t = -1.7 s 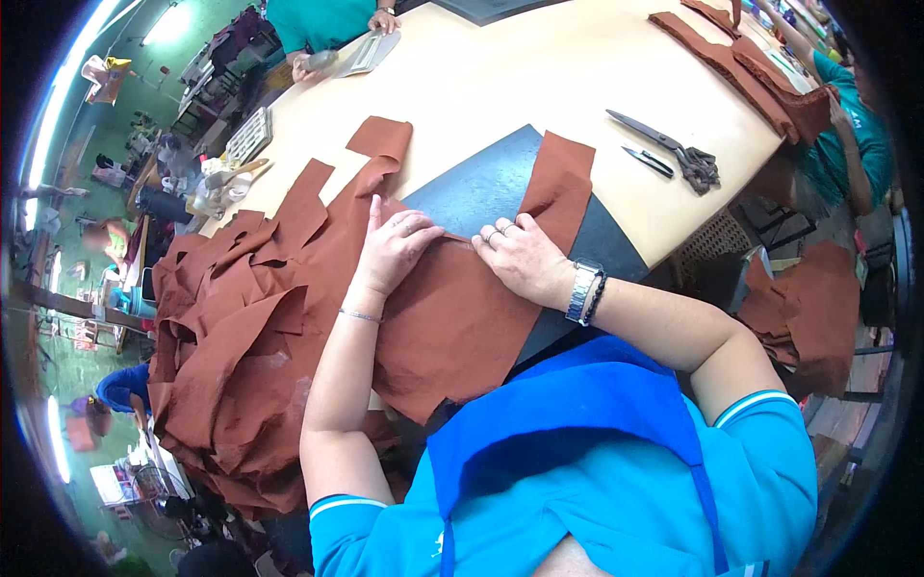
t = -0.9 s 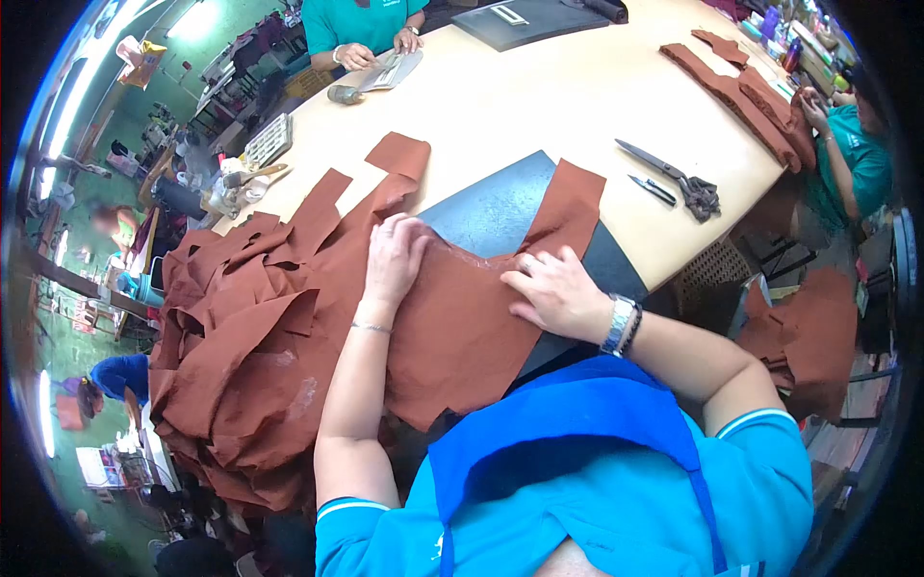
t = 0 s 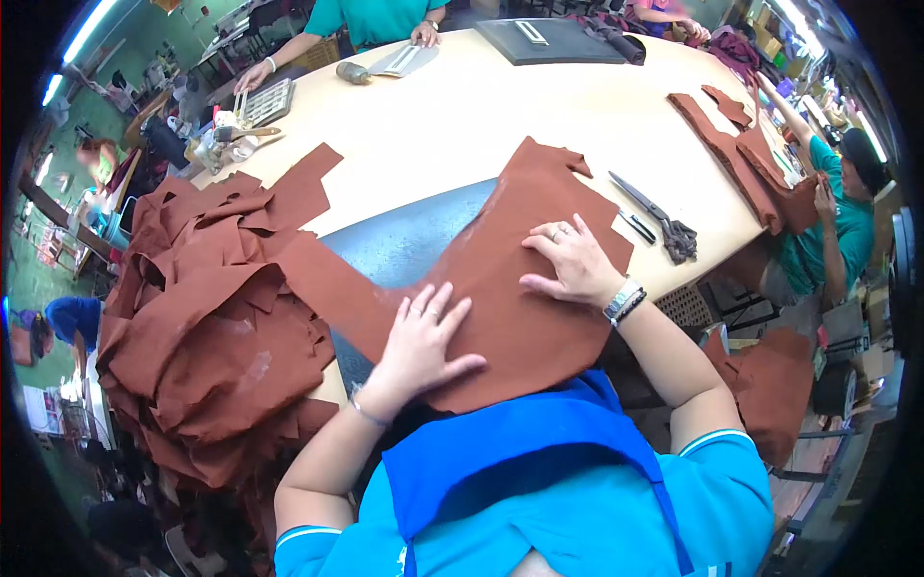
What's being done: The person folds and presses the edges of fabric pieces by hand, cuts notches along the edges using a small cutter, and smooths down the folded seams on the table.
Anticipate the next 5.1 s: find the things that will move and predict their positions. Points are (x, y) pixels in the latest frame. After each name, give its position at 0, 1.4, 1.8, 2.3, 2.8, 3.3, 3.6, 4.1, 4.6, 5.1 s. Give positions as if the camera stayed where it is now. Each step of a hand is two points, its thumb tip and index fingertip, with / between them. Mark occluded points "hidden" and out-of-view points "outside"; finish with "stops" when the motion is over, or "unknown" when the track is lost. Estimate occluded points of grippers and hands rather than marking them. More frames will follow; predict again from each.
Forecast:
rust-brown fabric piece: (505, 310) (516, 327) (516, 296) (509, 300) (508, 302) (492, 305) (448, 307) (283, 453) outside hidden
left hand: (480, 358)/(464, 302) (438, 311)/(441, 302) (421, 331)/(421, 323) (398, 340)/(404, 335) (381, 343)/(388, 339) (424, 422)/(415, 420) (417, 415)/(400, 381) (177, 529)/(172, 508) (175, 571)/outside (206, 477)/(185, 481)
right hand: (526, 279)/(528, 237) (464, 325)/(449, 284) (462, 346)/(442, 300) (451, 362)/(429, 315) (436, 378)/(408, 331) (473, 365)/(478, 342) (399, 345)/(408, 347) (457, 230)/(449, 240) (457, 231)/(450, 246) (442, 246)/(444, 257)

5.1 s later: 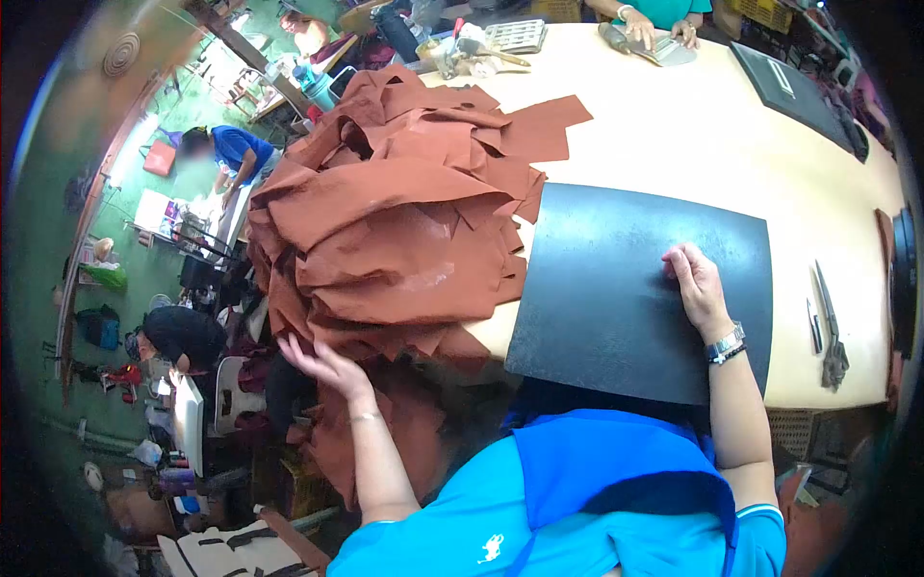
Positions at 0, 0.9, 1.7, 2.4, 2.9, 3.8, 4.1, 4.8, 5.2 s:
rust-brown fabric piece: (375, 192) (652, 201) (678, 241) (678, 263) (698, 338) (707, 313) (679, 239) (684, 222) (696, 207)
small black thread snips: (814, 327) (814, 327) (814, 327) (814, 327) (814, 327) hidden hidden (735, 286) (758, 276)
left hand: (316, 343)/(290, 336) (677, 342)/(710, 322) (374, 134)/(337, 111) (650, 328)/(639, 273) (651, 379)/(669, 346) (598, 258)/(600, 263) (599, 218)/(596, 215) (656, 306)/(665, 259) (689, 361)/(683, 375)
right hand: (672, 252)/(666, 263) (701, 245)/(703, 217) (684, 261)/(703, 216) (672, 306)/(693, 279) (718, 403)/(710, 390) (827, 244)/(823, 206) (806, 282)/(816, 258) (716, 301)/(728, 264) (739, 265)/(736, 264)

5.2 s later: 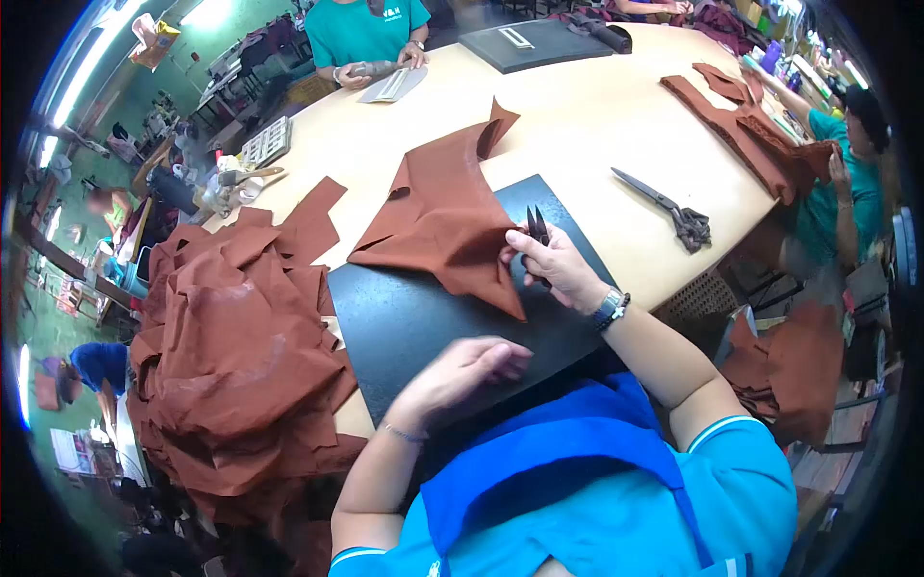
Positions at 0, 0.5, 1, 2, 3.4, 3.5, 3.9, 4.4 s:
rust-brown fabric piece: (445, 216) (437, 247) (413, 239) (409, 244) (400, 267) (406, 271) (404, 255) (387, 269)
small black thread snips: (537, 231) (491, 337) (483, 335) (455, 294) (534, 229) (569, 182) (559, 164) (566, 208)
left hand: (510, 347)/(525, 356) (389, 287)/(417, 275) (368, 287)/(410, 276) (407, 287)/(411, 275) (397, 381)/(344, 345) (358, 390)/(292, 363) (439, 291)/(411, 254) (456, 268)/(445, 258)
right hand: (510, 236)/(512, 235) (473, 365)/(480, 350) (468, 349)/(462, 344) (444, 274)/(438, 302) (512, 240)/(520, 239) (551, 193)/(561, 181) (555, 169)/(557, 156) (563, 183)/(549, 204)

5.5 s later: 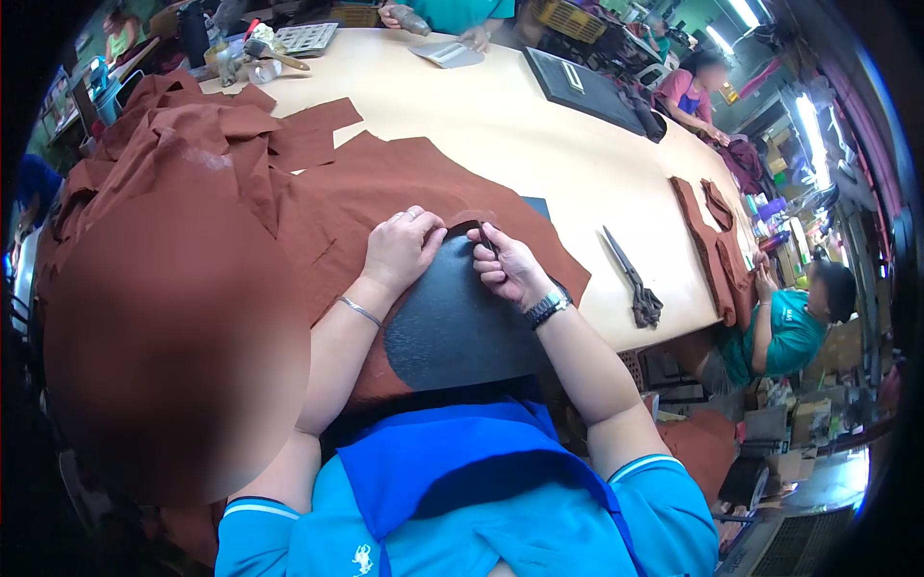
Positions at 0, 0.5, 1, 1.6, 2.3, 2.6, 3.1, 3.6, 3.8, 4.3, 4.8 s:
rust-brown fabric piece: (368, 209) (363, 214) (375, 218) (384, 291) (415, 287) (423, 304) (421, 307) (417, 307) (415, 302) (408, 302) (416, 300)
small black thread snips: (487, 239) (482, 238) (609, 241) (617, 265) stops
left hand: (442, 229)/(435, 229) (444, 229)/(437, 229) (390, 310)/(409, 242) (402, 328)/(361, 261) (496, 307)/(482, 286) (463, 280)/(470, 280) (444, 265)/(457, 275) (440, 267)/(455, 276) (433, 254)/(447, 260) (433, 252)/(448, 258) (436, 242)/(449, 231)
right hand: (488, 222)/(470, 236) (483, 220)/(466, 234) (603, 235)/(614, 228) (552, 285)/(543, 273) (512, 290)/(499, 270) (513, 293)/(507, 288) (511, 311)/(503, 300) (493, 311)/(486, 288) (491, 311)/(484, 285) (487, 307)/(477, 278) (508, 329)/(506, 316)

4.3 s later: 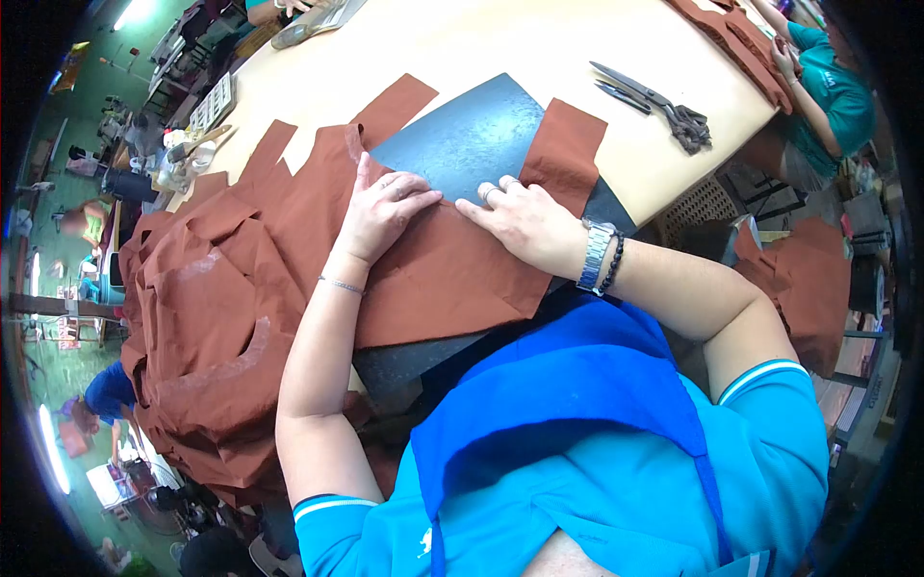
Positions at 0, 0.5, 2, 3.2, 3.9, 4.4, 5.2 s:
rust-brown fabric piece: (411, 267) (413, 263) (510, 208) (525, 237) (529, 244) (521, 254) (515, 228)
left hand: (416, 201)/(433, 197) (411, 190)/(415, 172) (502, 335)/(461, 293) (456, 196)/(432, 169) (449, 218)/(447, 206) (438, 249)/(439, 237) (413, 278)/(417, 269)
right hand: (494, 224)/(468, 201) (525, 238)/(515, 226) (515, 220)/(512, 192) (482, 170)/(462, 126) (502, 225)/(461, 158) (478, 244)/(451, 191) (473, 295)/(433, 243)

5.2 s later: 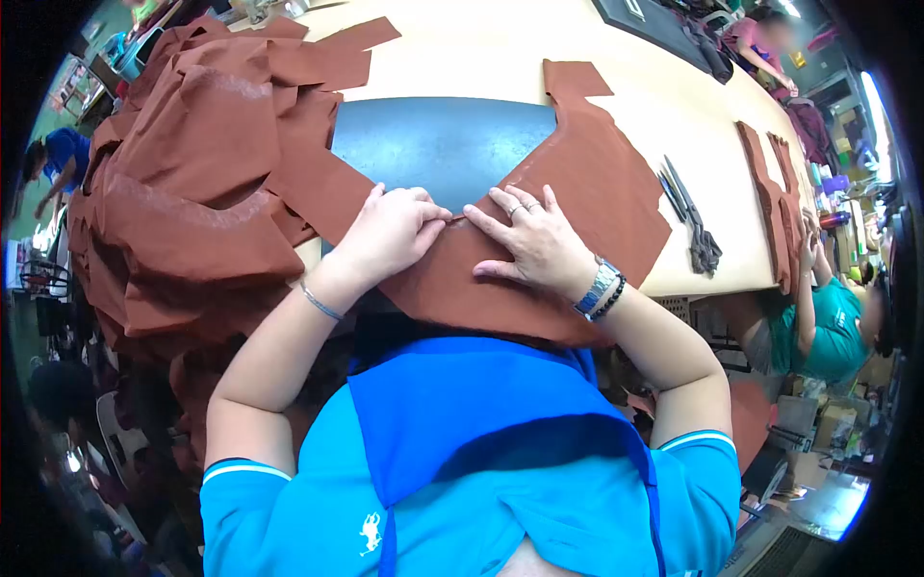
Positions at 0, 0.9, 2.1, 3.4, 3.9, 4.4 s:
rust-brown fabric piece: (549, 238) (544, 235) (543, 240) (162, 394) (160, 444) (196, 452)
left hand: (435, 224)/(441, 219) (398, 215)/(408, 218) (438, 261)/(434, 227) (92, 480)/(84, 455) (131, 381)/(117, 383) (142, 277)/(126, 259)
right hand: (478, 271)/(473, 206) (460, 281)/(448, 217) (471, 279)/(474, 209) (510, 177)/(511, 147) (509, 183)/(512, 153) (508, 186)/(513, 156)

